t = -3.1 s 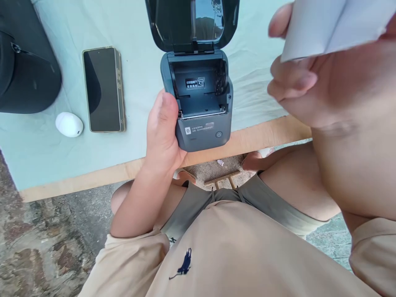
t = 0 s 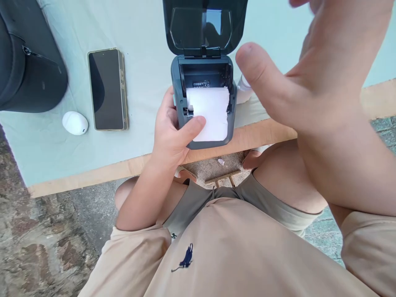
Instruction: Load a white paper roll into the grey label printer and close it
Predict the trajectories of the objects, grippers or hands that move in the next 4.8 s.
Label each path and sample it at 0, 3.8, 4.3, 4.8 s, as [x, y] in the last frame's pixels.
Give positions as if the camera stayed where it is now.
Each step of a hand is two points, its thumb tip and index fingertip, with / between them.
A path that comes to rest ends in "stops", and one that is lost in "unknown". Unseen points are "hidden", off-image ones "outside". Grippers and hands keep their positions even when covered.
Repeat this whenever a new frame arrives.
grey label printer: [204, 99] [203, 101] [203, 102] [204, 108]
thick white paper roll: [244, 87] [244, 87] [255, 79] [218, 74]
thin paper roll with wide black core: [209, 107] [320, 24] stops
left hand: [200, 115]/[191, 85] [133, 81]/[198, 88] [142, 76]/[197, 89] [146, 90]/[195, 85]

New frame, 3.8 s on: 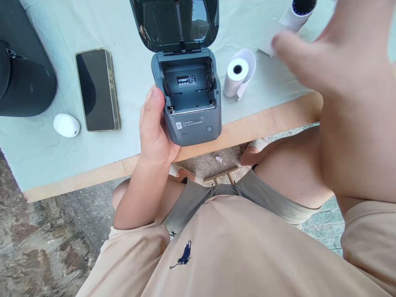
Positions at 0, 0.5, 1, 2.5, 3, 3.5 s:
thick white paper roll: [237, 76] [239, 73] [193, 67] [200, 107] [198, 135] [199, 135]
left hand: [116, 79]/[183, 84] [123, 73]/[183, 85] [128, 87]/[181, 82] [195, 126]/[182, 83] [167, 93]/[178, 77] [138, 78]/[181, 76]

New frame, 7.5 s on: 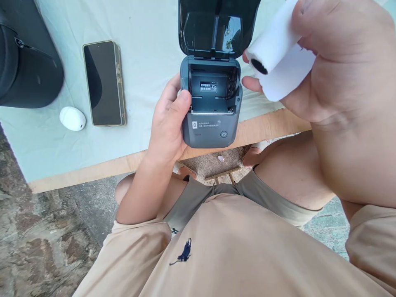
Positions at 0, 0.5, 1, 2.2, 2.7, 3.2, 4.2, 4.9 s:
thin paper roll with wide black core: [277, 40] [284, 54] [276, 70] [289, 44] [283, 51] [256, 72] [213, 105] [215, 130]
left hand: [188, 86]/[203, 72] [185, 84]/[198, 76] [184, 85]/[199, 77] [167, 84]/[198, 75] [177, 85]/[199, 75] [169, 83]/[197, 76] [214, 120]/[202, 80] [204, 140]/[182, 61]
right hand: [278, 20]/outside [296, 32]/[292, 53] [258, 95]/[280, 52] [277, 67]/[282, 17] [287, 36]/[260, 38] unknown

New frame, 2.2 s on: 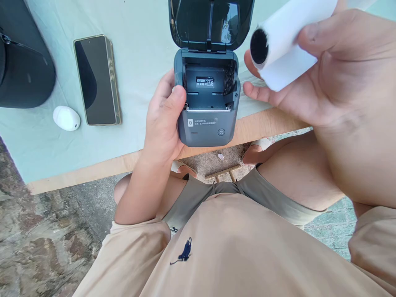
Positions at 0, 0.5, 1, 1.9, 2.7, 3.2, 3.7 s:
thin paper roll with wide black core: [290, 30] [284, 38] [254, 63] [208, 101] [212, 127] [210, 130] [210, 129]
left hand: [159, 80]/[193, 70] [169, 80]/[194, 70] [160, 78]/[192, 71] [210, 117]/[197, 75] [202, 138]/[177, 56] [180, 100]/[183, 69] [164, 75]/[190, 64]
right hand: [277, 59]/[281, 2] [288, 24]/[258, 27] unknown

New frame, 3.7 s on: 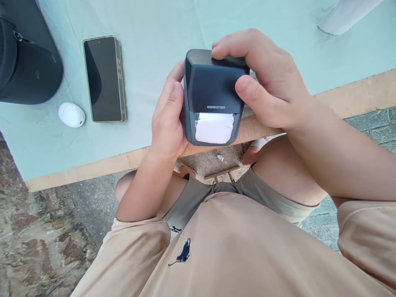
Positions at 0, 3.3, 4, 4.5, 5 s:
thick white paper roll: [346, 14] hidden hidden [218, 70] [212, 86]
thin paper roll with wide black core: [214, 127] [281, 51] hidden hidden hidden
left hand: [175, 74]/[197, 65] [188, 92]/[196, 60] [195, 87]/[199, 65] [195, 94]/[197, 62] [193, 97]/[199, 63]

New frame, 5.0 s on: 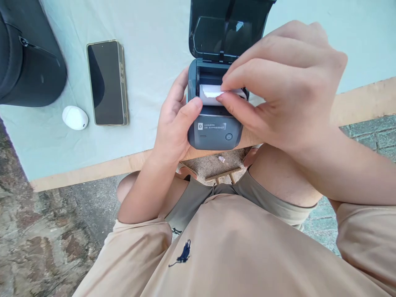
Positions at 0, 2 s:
thick white paper roll: [215, 94] [214, 139]
left hand: [196, 102]/[202, 68] [194, 111]/[201, 74]
right hand: [217, 85]/[227, 95] [227, 110]/[214, 73]

